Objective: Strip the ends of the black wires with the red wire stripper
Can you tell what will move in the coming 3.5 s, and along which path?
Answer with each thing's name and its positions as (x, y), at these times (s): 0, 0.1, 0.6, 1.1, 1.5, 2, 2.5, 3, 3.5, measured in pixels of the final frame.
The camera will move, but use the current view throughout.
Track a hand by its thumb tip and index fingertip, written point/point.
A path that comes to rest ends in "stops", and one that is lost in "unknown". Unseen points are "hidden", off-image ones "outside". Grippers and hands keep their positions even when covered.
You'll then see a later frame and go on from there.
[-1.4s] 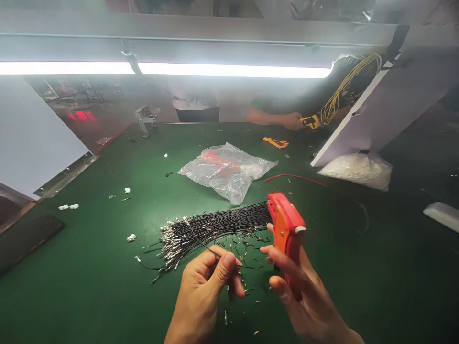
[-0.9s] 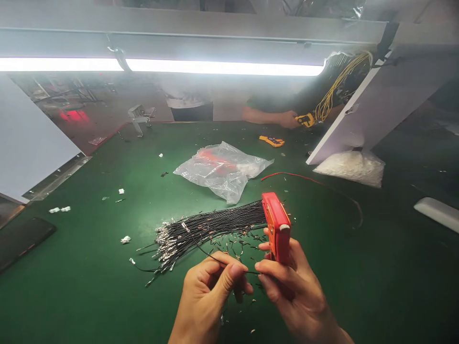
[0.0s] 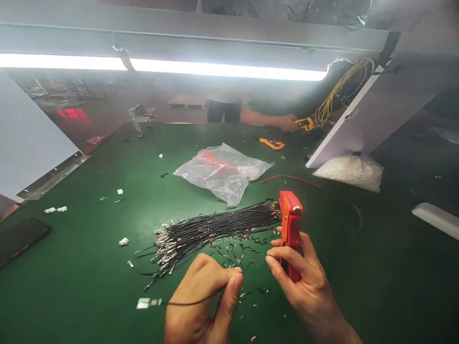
red wire stripper: (290, 232) (287, 234) (273, 242) (269, 252) (266, 252) (266, 256) (265, 261) (264, 277) (267, 271)
black wire with metal terminal: (199, 301) (201, 292) (213, 294) (174, 296) (221, 264) (214, 269) (227, 271) (239, 277) (243, 284)
left hand: (235, 280)/(247, 294) (236, 278)/(246, 294) (243, 280)/(252, 295) (207, 265)/(216, 267) (207, 273)/(218, 279) (199, 276)/(209, 287) (217, 278)/(224, 284) (229, 285)/(238, 295) (234, 292)/(243, 304)
right hand: (271, 258)/(268, 261) (265, 265)/(263, 259) (263, 284)/(249, 284) (274, 292)/(279, 243) (282, 310)/(256, 279) unknown

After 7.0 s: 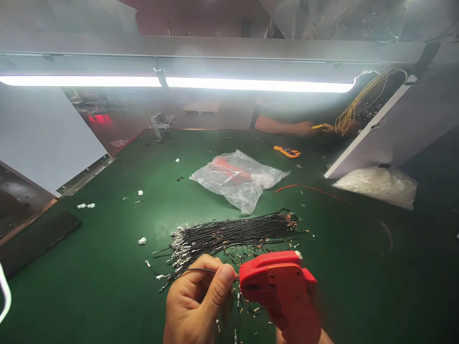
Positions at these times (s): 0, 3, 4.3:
red wire stripper: (288, 294) (295, 281) (292, 253)
black wire with metal terminal: (203, 269) (196, 300) hidden
left hand: (233, 263)/(229, 291) (227, 272)/(233, 296) (278, 311)/(282, 320)
right hand: (273, 273)/(253, 296) (317, 329)/(273, 260) (281, 288)/(272, 293)

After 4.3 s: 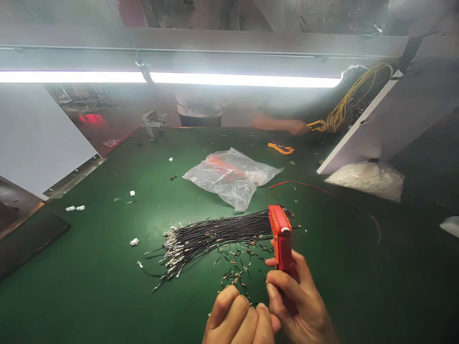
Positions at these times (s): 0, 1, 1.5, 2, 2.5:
red wire stripper: (283, 248) (292, 238) (268, 251) (294, 242) (279, 249)
black wire with metal terminal: hidden hidden (256, 295) (255, 287) (239, 317)
left hand: (267, 306)/(271, 314) (274, 318)/(273, 324) (256, 295)/(262, 304) (238, 290)/(249, 295) (262, 309)/(264, 308)
right hand: (272, 283)/(263, 289) (274, 263)/(268, 262) (269, 300)/(255, 300) (277, 274)/(270, 262) (273, 301)/(263, 307)

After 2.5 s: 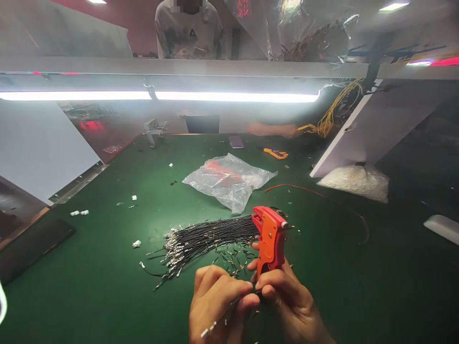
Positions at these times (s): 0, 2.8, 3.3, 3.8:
red wire stripper: (270, 245) hidden (262, 286) (264, 278)
black wire with metal terminal: (234, 304) (238, 293) hidden hidden
left hand: (253, 293)/(255, 294) (242, 302)/(242, 298) unknown

